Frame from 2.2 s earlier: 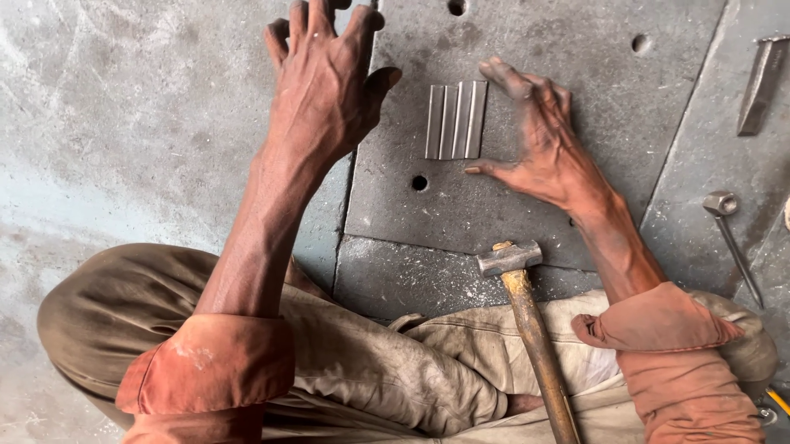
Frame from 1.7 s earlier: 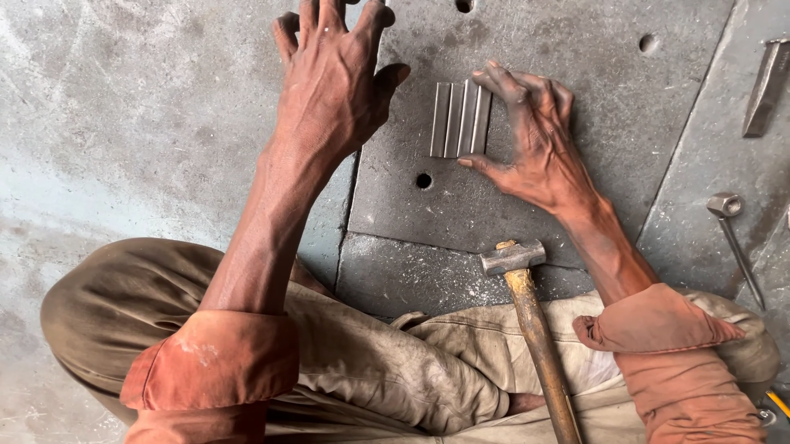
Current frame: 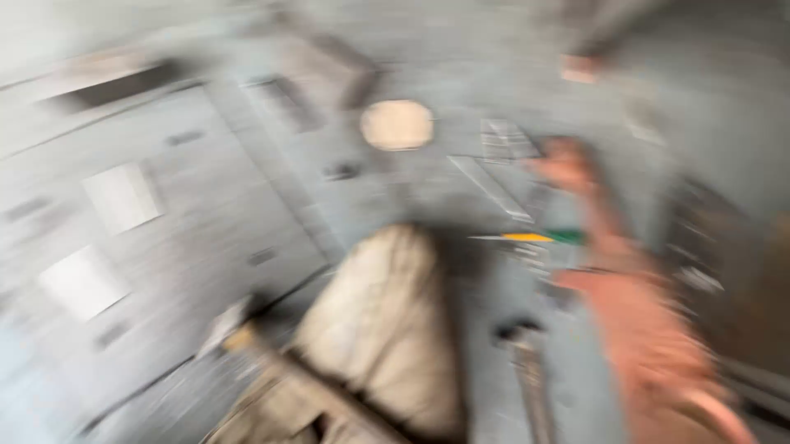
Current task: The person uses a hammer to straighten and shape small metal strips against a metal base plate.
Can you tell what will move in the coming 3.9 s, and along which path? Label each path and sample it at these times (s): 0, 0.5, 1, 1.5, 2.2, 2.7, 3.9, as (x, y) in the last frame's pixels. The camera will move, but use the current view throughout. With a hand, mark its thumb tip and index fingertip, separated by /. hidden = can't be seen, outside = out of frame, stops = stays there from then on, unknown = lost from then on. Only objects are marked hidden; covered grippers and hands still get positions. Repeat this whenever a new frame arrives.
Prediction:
wooden-handled hammer: (302, 376) (302, 376) (260, 354) (255, 359) (51, 296) (3, 299) (241, 385)
flat steel chisel: hidden (121, 292) outside outside outside (2, 250) outside
small metal strip: (95, 277) (95, 277) (95, 277) (95, 277) (95, 277) (95, 277) (52, 267)
right hand: (526, 160)/(546, 146) (123, 363)/(93, 305) (178, 393)/(175, 312) (167, 381)/(167, 318) outside outside (81, 280)/(50, 284)

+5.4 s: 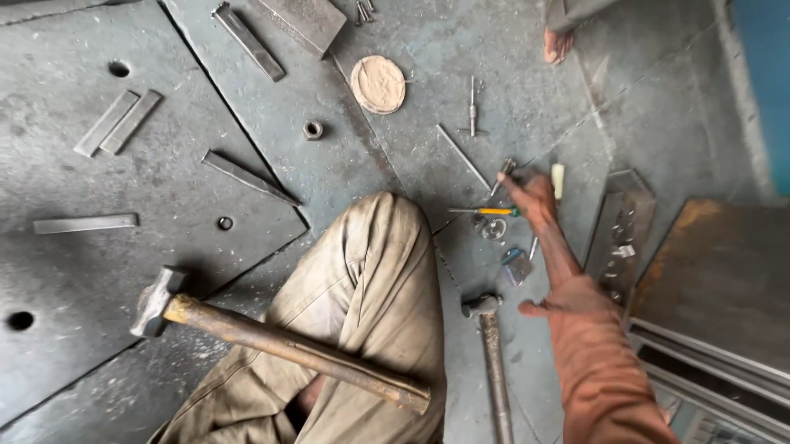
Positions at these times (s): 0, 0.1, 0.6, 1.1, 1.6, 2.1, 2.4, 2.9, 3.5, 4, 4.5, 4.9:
wooden-handled hammer: (281, 343) (281, 343) (281, 343) (281, 343) (281, 343) (281, 343) (281, 343) (281, 343) (281, 343) (264, 326) (280, 324) (395, 211)
steel punch with mushroomed head: (502, 176) (500, 167) outside outside outside outside outside outside outside outside (5, 167) (33, 173)
small metal strip: (85, 223) (85, 223) (85, 223) (18, 201) outside outside outside outside outside stops
right hand: (502, 175)/(508, 175) (498, 165)/(503, 165) (146, 190)/(136, 173) (65, 204)/(42, 177) (50, 203)/(21, 180) (74, 200)/(48, 164) (53, 197)/(3, 187) (42, 212)/(32, 186) (45, 104)/(31, 92) (282, 386)/(277, 303) (293, 375)/(294, 338) (349, 240)/(343, 246)

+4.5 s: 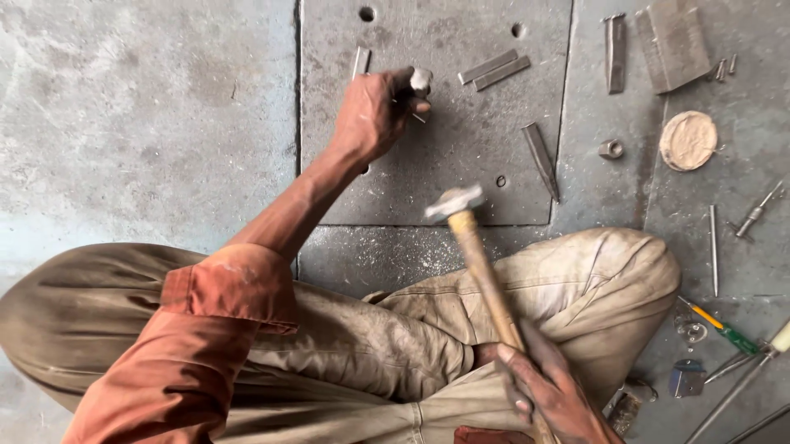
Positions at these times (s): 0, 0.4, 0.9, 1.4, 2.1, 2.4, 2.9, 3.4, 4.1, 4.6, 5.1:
wooden-handled hammer: (494, 302) (730, 282) (506, 296) (479, 280) (479, 280) (483, 267) (764, 27) (622, 125) (497, 261) stops
steel punch with mushroomed head: (420, 86) (426, 98) outside (319, 61) (398, 60) (398, 70) (408, 86) (398, 67) outside (300, 56) (350, 45)
small metal strip: (360, 64) (360, 64) (360, 64) (360, 64) (360, 64) (360, 64) (360, 64) (360, 64) (360, 64) (360, 64) (375, 78)
small metal strip: (418, 115) (418, 115) (418, 115) (416, 82) (402, 63) stops
left hand: (422, 97)/(414, 89) (427, 106)/(406, 108) outside (331, 63)/(331, 66) (401, 75)/(384, 81) (385, 83)/(390, 63) (386, 116)/(397, 79) (387, 72)/(406, 72) outside (332, 47)/(324, 64) (359, 74)/(365, 66)
right hand: (506, 350)/(499, 320) (659, 280)/(642, 281) (512, 283)/(510, 260) (402, 89)/(430, 57) (472, 296)/(481, 235) (506, 290)/(516, 246) (727, 185)/(699, 149) (598, 200)/(608, 149) (489, 244)/(513, 214) (462, 292)/(443, 287) (387, 34)/(394, 7)

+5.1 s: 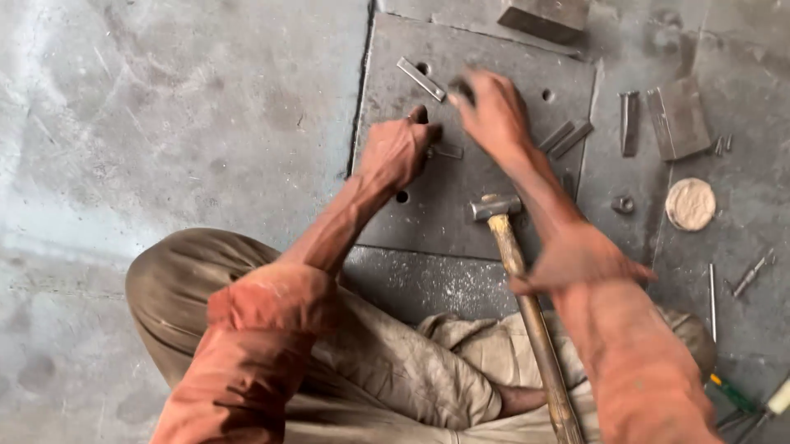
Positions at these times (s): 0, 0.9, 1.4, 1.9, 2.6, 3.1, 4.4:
wooden-handled hammer: (528, 311) (528, 311) (528, 311) (508, 326) (721, 259) (573, 281) (599, 247)
steel punch with mushroomed head: (420, 117) (419, 87) (466, 130) (456, 124) (467, 145) (455, 119) (463, 140)
small metal strip: (442, 149) (477, 156) (508, 188) stops
left hand: (424, 141)/(430, 135) (433, 91)/(429, 73) (471, 142)/(475, 130) (468, 139)/(462, 133) (466, 150)/(466, 136) (457, 130)/(455, 119) (451, 153)/(456, 125)
right hand: (451, 110)/(460, 88) (454, 164)/(469, 142) (526, 288)/(540, 247) (521, 352)/(506, 346) (571, 282)/(580, 286) (560, 325)/(562, 313) (577, 331)/(594, 314)

